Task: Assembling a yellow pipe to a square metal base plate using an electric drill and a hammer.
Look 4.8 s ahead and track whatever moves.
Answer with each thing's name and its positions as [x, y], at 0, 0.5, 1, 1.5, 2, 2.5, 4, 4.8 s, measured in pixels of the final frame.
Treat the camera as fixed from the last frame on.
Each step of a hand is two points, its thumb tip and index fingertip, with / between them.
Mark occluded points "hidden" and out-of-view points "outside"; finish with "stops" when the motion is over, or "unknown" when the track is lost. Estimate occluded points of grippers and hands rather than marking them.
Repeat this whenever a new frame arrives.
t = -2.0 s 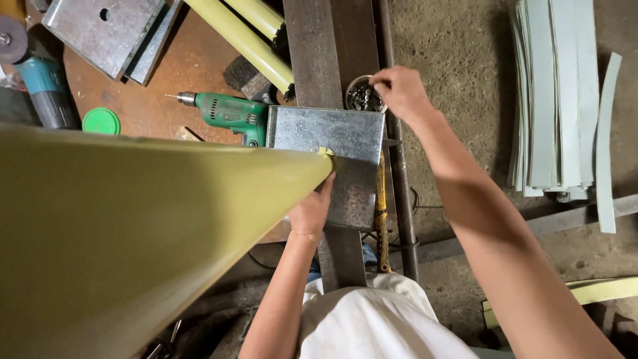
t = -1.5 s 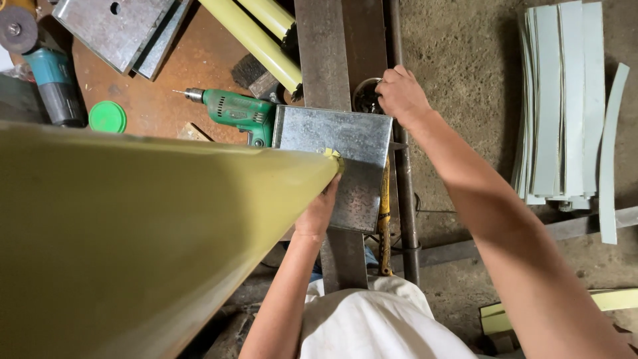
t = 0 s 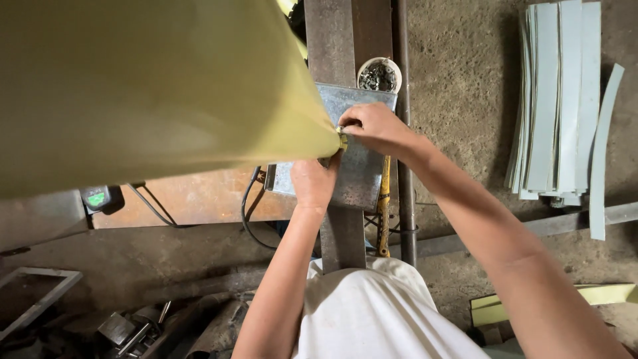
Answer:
yellow pipe with square metal base plate: [249, 95] [248, 96] [245, 100] [247, 95] [270, 78] [270, 75] [266, 71] [263, 73]
yellow-handled hammer: [385, 191] [385, 191] [385, 191] [387, 184] [408, 163] [370, 161] [406, 142] [383, 156]
left hand: [341, 147]/[326, 141] [339, 149]/[327, 141] [340, 148]/[326, 139] [342, 147]/[331, 142] [341, 143]/[315, 135] [340, 142]/[315, 128] [339, 140]/[315, 133] [341, 144]/[318, 137]
right hand: [345, 129]/[341, 121] [344, 132]/[343, 125] [347, 129]/[343, 117] [388, 157]/[395, 158] [400, 161]/[406, 146] [369, 167]/[376, 132] [387, 135]/[385, 137] [384, 163]/[387, 158]

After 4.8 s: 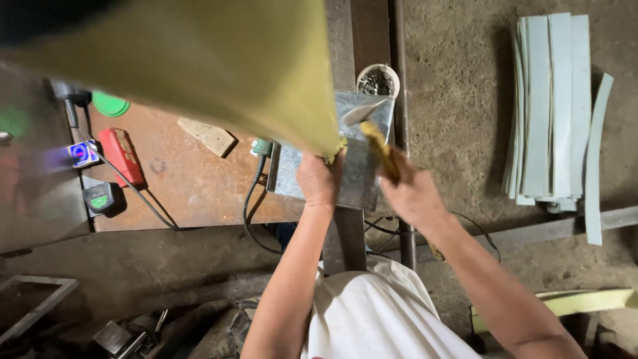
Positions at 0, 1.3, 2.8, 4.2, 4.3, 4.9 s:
yellow pipe with square metal base plate: [269, 78] [280, 71] [241, 77] [229, 167] [231, 168] [237, 153]
yellow-handled hammer: [387, 160] [369, 170] [410, 197] [446, 184] stops
left hand: [344, 148]/[322, 141] [341, 145]/[314, 135] [342, 148]/[319, 141] [338, 159]/[331, 150] stops
right hand: [387, 167]/[389, 162] [369, 168]/[380, 166] [397, 183]/[405, 181] [376, 83]/[377, 75] [377, 80]/[379, 79] [404, 65]/[400, 62]

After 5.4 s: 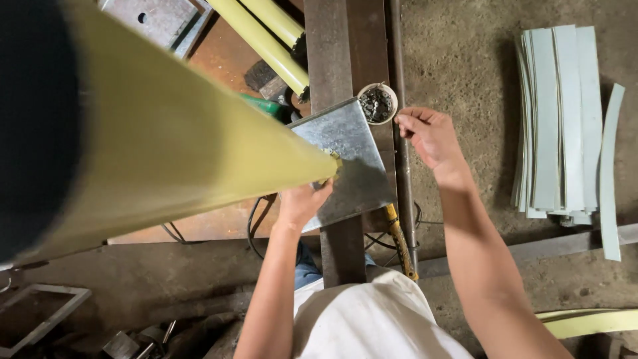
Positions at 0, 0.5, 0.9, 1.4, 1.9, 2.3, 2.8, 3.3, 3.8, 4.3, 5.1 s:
yellow pipe with square metal base plate: [229, 145] [248, 117] [234, 113] [238, 160] [220, 147] [228, 148] [228, 145] [230, 146] [232, 144] [273, 99] [239, 122]
small metal rivet: [397, 119] [398, 136] [381, 141] [352, 145] [316, 149] [314, 151] [319, 151] [322, 152] hidden hidden hidden
left hand: [332, 178]/[323, 159] [337, 174]/[328, 163] [331, 173]/[325, 160] [328, 166]/[312, 146] [276, 159]/[290, 147] [264, 159]/[291, 150] [267, 158]/[294, 148] [280, 160]/[288, 152] [320, 165]/[308, 151] [357, 172]/[350, 159] [335, 162]/[328, 154]
right hand: [404, 118]/[401, 114] [406, 133]/[404, 128] [383, 142]/[382, 138] [382, 151]/[380, 147] [325, 154]/[325, 147] [323, 156]/[323, 151] [328, 153]/[327, 150] [329, 154]/[328, 150] [389, 135]/[363, 136] [393, 145]/[373, 151] [359, 135]/[357, 141]

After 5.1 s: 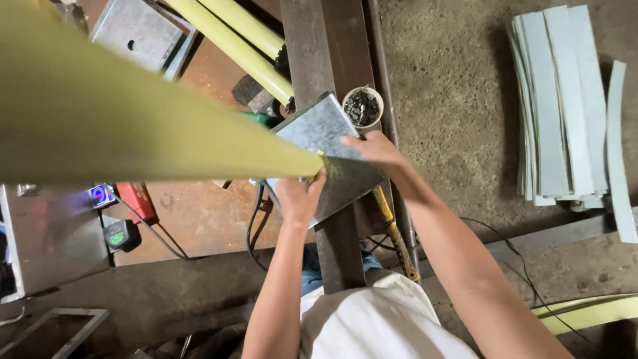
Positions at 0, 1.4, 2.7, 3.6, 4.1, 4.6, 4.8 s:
yellow pipe with square metal base plate: [224, 140] [236, 123] [273, 110] [235, 114] [243, 113] [264, 114] [268, 114]
left hand: [322, 170]/[313, 162] [323, 169]/[308, 164] [317, 169]/[293, 156] [321, 169]/[302, 164] [322, 167]/[302, 161] [317, 168]/[292, 155] [317, 168]/[294, 155]
right hand: [345, 141]/[344, 146] [340, 128]/[343, 129] [322, 157]/[315, 150] [365, 103]/[363, 96] [348, 135]/[347, 138] [334, 164]/[330, 158] [322, 158]/[318, 154]

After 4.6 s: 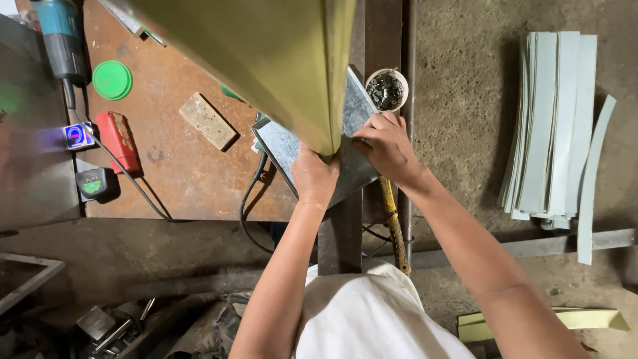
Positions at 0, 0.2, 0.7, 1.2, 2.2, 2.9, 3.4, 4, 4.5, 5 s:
yellow pipe with square metal base plate: [294, 80] [299, 81] [301, 78] [298, 79] [306, 82] [326, 75] [320, 79] stops
yellow-handled hammer: [390, 208] [390, 208] [390, 208] [394, 204] [377, 169] [376, 162] [372, 136] [371, 138] [367, 135] [365, 140]
right hand: [356, 148]/[355, 141] [346, 139]/[344, 135] [349, 135]/[344, 130] [404, 180]/[405, 173] [375, 184]/[382, 154] [372, 172]/[382, 140] [355, 133]/[345, 124] [364, 151]/[356, 151] [351, 131]/[342, 126] [351, 126]/[340, 114]

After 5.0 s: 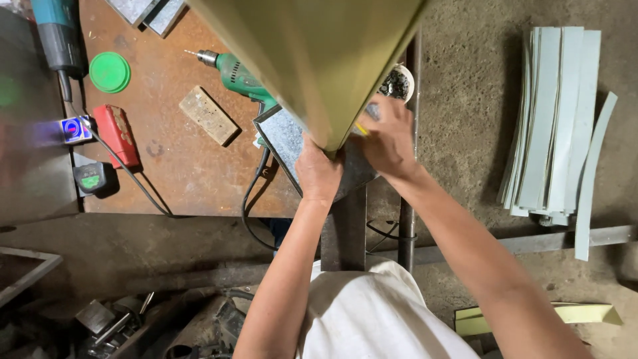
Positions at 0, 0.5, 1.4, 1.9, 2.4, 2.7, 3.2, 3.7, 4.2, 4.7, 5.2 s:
yellow pipe with square metal base plate: [321, 75] [331, 77] [308, 71] [306, 73] [304, 70] [308, 73] [304, 71] [309, 73] [302, 71] stops
yellow-handled hammer: [371, 138] [389, 161] [371, 126] [366, 127] [367, 123] [373, 123] [369, 118] [419, 66] [382, 147] [396, 146] [414, 154]
right hand: [356, 123]/[345, 111] [389, 173]/[392, 189] [355, 138]/[346, 118] [348, 135]/[347, 132] [348, 134]/[338, 120] [351, 126]/[352, 120] [349, 129]/[346, 120] [422, 93]/[440, 52] [386, 183]/[396, 184] [389, 184]/[399, 189] [394, 185]/[406, 191]

